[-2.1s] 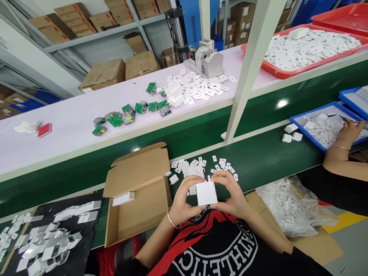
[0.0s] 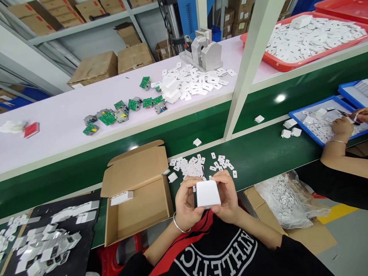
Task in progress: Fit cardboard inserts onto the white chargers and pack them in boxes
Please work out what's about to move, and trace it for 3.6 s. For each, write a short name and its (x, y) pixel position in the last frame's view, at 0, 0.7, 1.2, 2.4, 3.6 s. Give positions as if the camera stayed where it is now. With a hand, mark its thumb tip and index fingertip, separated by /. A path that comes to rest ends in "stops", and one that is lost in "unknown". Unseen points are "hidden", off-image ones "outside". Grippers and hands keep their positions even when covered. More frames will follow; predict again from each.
white charger: (208, 194) (202, 175) (199, 179) (201, 174) (136, 191)
left hand: (204, 210)/(202, 184) (196, 176)/(199, 173) (199, 183)/(195, 174) (190, 177)/(192, 166) (138, 187)/(136, 190)
right hand: (213, 209)/(211, 181) (203, 179)/(207, 172) (199, 185)/(202, 172) (205, 181)/(201, 167) (202, 174)/(202, 168)

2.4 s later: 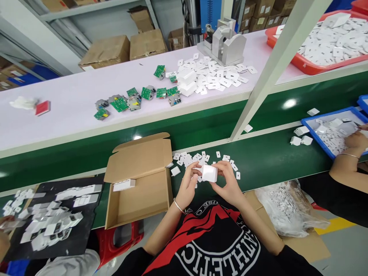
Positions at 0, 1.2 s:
white charger: (209, 173) (139, 181)
left hand: (198, 175)/(200, 164) (140, 177)/(138, 180)
right hand: (212, 181)/(210, 167) (207, 173)/(207, 167)

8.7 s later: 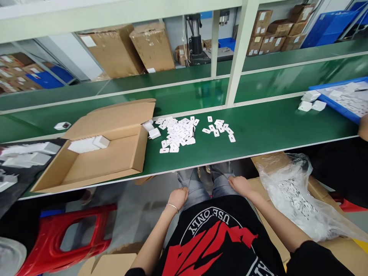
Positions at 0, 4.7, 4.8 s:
right hand: (229, 181)/(231, 183) (216, 108)/(213, 103) (213, 116)/(210, 111)

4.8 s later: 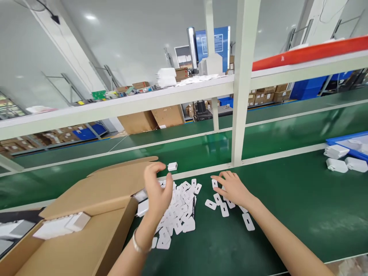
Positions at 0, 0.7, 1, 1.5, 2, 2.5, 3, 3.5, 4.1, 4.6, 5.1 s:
white charger: (173, 166) (190, 166) (196, 167) (196, 198) (201, 199) (203, 199) (204, 202) (206, 198) (207, 199) (206, 202) (207, 203)
white slotted insert: (214, 182) (215, 182) (221, 179) (215, 180) (205, 195) (202, 198) (202, 202) (205, 203) (205, 201) (204, 208) (204, 211)
left hand: (171, 170)/(168, 163) (191, 166)/(190, 162) (192, 163)/(195, 162) (203, 199)/(202, 191) (208, 204)/(205, 192) (199, 198)/(207, 194) (203, 203)/(208, 195) (204, 202)/(209, 191) (201, 200)/(210, 191) (202, 208)/(209, 196) (203, 213)/(210, 197)
right hand: (215, 185)/(212, 177) (215, 190)/(215, 189) (223, 184)/(218, 184) (216, 184)/(218, 180) (210, 198)/(207, 191) (208, 201)/(204, 193) (210, 199)/(205, 187) (209, 197)/(205, 191) (209, 197)/(206, 192) (208, 206)/(205, 194) (206, 210)/(206, 194)

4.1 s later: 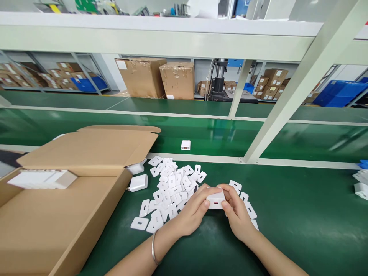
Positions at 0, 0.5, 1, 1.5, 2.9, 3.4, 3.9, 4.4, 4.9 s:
white charger: (216, 199) (216, 203) (216, 206) (215, 199) hidden (66, 173) (69, 176) (72, 179) (72, 179)
white charger: (57, 136) (57, 136) (57, 136) (57, 136) (57, 136) (57, 136) (57, 136) (57, 136) (207, 147)
white slotted insert: (216, 203) (216, 216) (216, 219) (215, 210) hidden hidden hidden hidden hidden
white slotted insert: hidden hidden hidden hidden (233, 184) (234, 183) (233, 183) (232, 183) (225, 188)
left hand: (210, 201)/(222, 192) (212, 212)/(222, 199) (212, 220)/(224, 201) (210, 205)/(223, 195) unknown
right hand: (220, 199)/(216, 190) (221, 214)/(216, 194) (218, 219)/(218, 195) (218, 207)/(218, 188) (231, 183)/(230, 179) (231, 181)/(231, 178) (232, 181)/(230, 177) (233, 182)/(227, 178) (230, 188)/(223, 189)

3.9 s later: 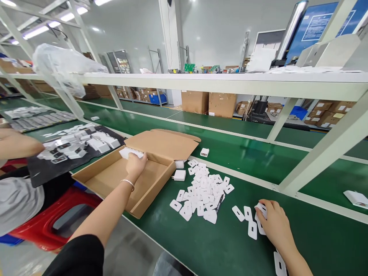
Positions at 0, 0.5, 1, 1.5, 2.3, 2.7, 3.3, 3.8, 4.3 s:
white charger: (205, 153) (205, 153) (228, 161) (236, 181) (225, 206) (225, 208) (230, 208) stops
white slotted insert: (261, 209) (259, 208) (251, 211) (256, 208) (260, 207) (252, 206) (236, 208) (232, 211) (232, 211)
right hand: (259, 206)/(258, 203) (260, 208)/(254, 201) (257, 213)/(248, 211) (258, 209)/(253, 201) (257, 201)/(256, 205) (255, 204)/(247, 202) (239, 214)/(235, 203) (235, 215)/(237, 201) (236, 215)/(233, 204)

